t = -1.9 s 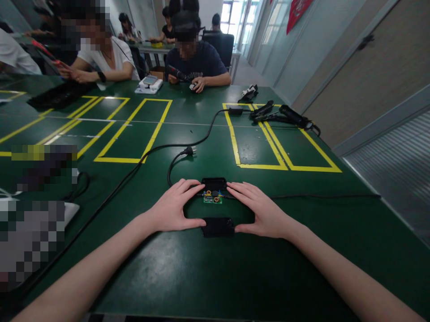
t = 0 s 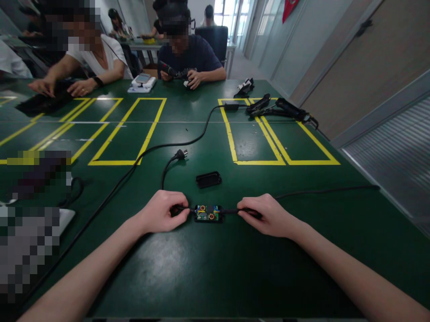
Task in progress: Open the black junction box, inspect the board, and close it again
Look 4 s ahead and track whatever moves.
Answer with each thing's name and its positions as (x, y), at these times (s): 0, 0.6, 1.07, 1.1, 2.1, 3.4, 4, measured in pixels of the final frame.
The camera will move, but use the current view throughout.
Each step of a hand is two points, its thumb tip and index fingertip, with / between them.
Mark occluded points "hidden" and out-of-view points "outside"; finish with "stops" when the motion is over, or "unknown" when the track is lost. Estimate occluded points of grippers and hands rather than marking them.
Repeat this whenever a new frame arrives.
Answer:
black junction box cover half: (208, 180) (208, 180) (208, 180) (208, 180) (212, 198) (212, 212) (201, 211)
left hand: (187, 210)/(184, 215) (193, 203)/(189, 211) (196, 203)/(198, 205) (196, 203)/(198, 204) (210, 224)/(210, 204) (213, 226)/(215, 197) (211, 219)/(209, 208)
right hand: (238, 213)/(239, 217) (233, 206)/(230, 207) (227, 215)/(224, 213) (227, 216)/(223, 213) (230, 204)/(221, 203) (265, 183)/(289, 201) (204, 221)/(226, 227)

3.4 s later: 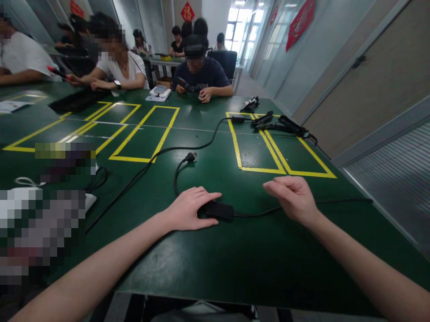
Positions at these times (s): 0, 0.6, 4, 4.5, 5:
green circuit board with black power cord: hidden hidden hidden (325, 172) (299, 176)
black junction box base half: (218, 216) (208, 211) hidden (309, 176) (293, 174)
black junction box cover half: (218, 209) (209, 206) hidden (313, 167) (304, 169)
left hand: (217, 223)/(221, 196) (217, 216)/(215, 207) (211, 213)/(213, 207) stops
right hand: (268, 182)/(288, 201) (210, 216)/(230, 224) unknown

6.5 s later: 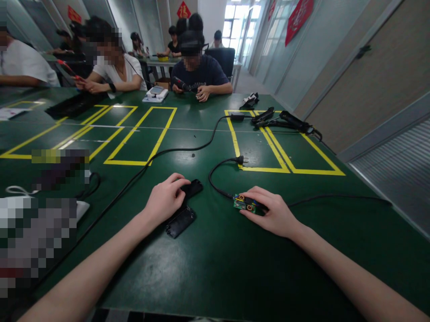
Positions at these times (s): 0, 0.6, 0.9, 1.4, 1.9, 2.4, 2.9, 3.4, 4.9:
green circuit board with black power cord: (245, 204) (243, 207) (238, 215) (236, 227) (233, 228) (227, 216) (226, 215) (226, 215) hidden
black junction box base half: (191, 191) (234, 228) (234, 228) (234, 228) (233, 230) (227, 217) stops
black junction box cover half: (180, 223) (196, 231) (192, 234) (175, 247) (175, 247) (175, 247) (175, 247) (177, 241) (230, 211)
left hand: (180, 190)/(190, 185) (210, 231)/(225, 214) (207, 224)/(213, 224) (204, 219)/(215, 208) (216, 231)/(210, 232) (209, 215)/(204, 219) (207, 214)/(205, 215) (175, 232)/(191, 235) (216, 226)/(220, 201)
right hand: (241, 209)/(238, 199) (239, 212)/(235, 202) (233, 222)/(231, 212) (233, 237)/(229, 223) (230, 239)/(225, 219) (243, 219)/(239, 214) (245, 219)/(244, 223) (245, 207)/(243, 208) (240, 207)/(247, 219)

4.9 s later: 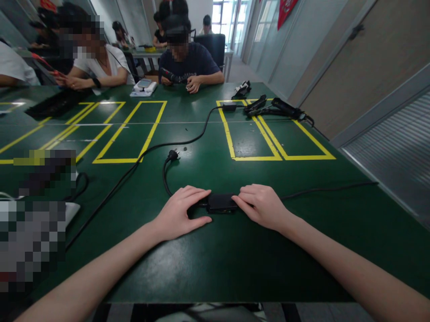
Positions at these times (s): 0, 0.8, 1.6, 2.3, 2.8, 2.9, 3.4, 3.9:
black junction box base half: (221, 210) (219, 210) (221, 209) (219, 209) (219, 203) (220, 201) (218, 207) (216, 205)
left hand: (210, 217)/(213, 193) (209, 213)/(211, 200) (209, 211)/(207, 205) (215, 212)/(214, 199) (217, 207)/(220, 190) (218, 207)/(220, 191) (219, 213)/(218, 196) (219, 208)/(209, 201)
right hand: (233, 197)/(241, 209) (231, 205)/(228, 201) (229, 214)/(230, 204) (216, 214)/(224, 202) (216, 208)/(220, 197) (218, 204)/(220, 194) (220, 212)/(222, 201) (220, 207)/(213, 192)

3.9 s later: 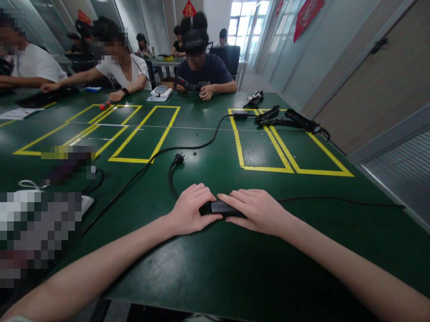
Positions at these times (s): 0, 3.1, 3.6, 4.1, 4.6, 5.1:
green circuit board with black power cord: hidden (334, 173) (331, 172) (323, 172) (247, 207) (248, 208)
black junction box base half: (222, 212) (333, 176) (330, 175) (313, 175) (231, 244) (229, 242)
black junction box cover half: (222, 207) (340, 167) (317, 175) (282, 186) (227, 204) (227, 204)
left hand: (225, 215)/(215, 207) (215, 213)/(220, 210) (215, 212)/(220, 211) (215, 213)/(219, 211) (218, 226)/(220, 212) (223, 264)/(231, 241)
right hand: (226, 215)/(219, 199) (346, 172)/(345, 173) (333, 166)/(350, 159) (309, 172)/(316, 170) (248, 214)/(238, 199) (248, 214)/(239, 199)

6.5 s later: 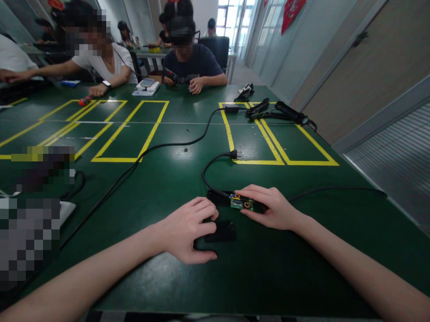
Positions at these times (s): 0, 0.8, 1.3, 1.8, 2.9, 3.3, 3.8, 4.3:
green circuit board with black power cord: (242, 202) (237, 201) (218, 206) (215, 202) (212, 199) (209, 196) stops
black junction box base half: (220, 232) (215, 227) (212, 234) (219, 217) (217, 217) (213, 216) stops
black junction box cover half: (219, 198) (216, 190) (216, 188) (216, 188) (211, 185) (209, 182) stops
left hand: (217, 257)/(212, 237) (216, 241)/(218, 217) (207, 206)/(202, 207) (204, 201)/(210, 191) (202, 198)/(206, 188) (198, 193)/(201, 184) (198, 194)/(203, 183) (203, 206)/(202, 184)
right hand: (242, 208)/(232, 195) (238, 207)/(227, 195) (219, 217)/(207, 197) (230, 214)/(212, 192) (228, 223)/(219, 203) (224, 224)/(219, 210) (223, 218)/(217, 203) (225, 213)/(218, 201)

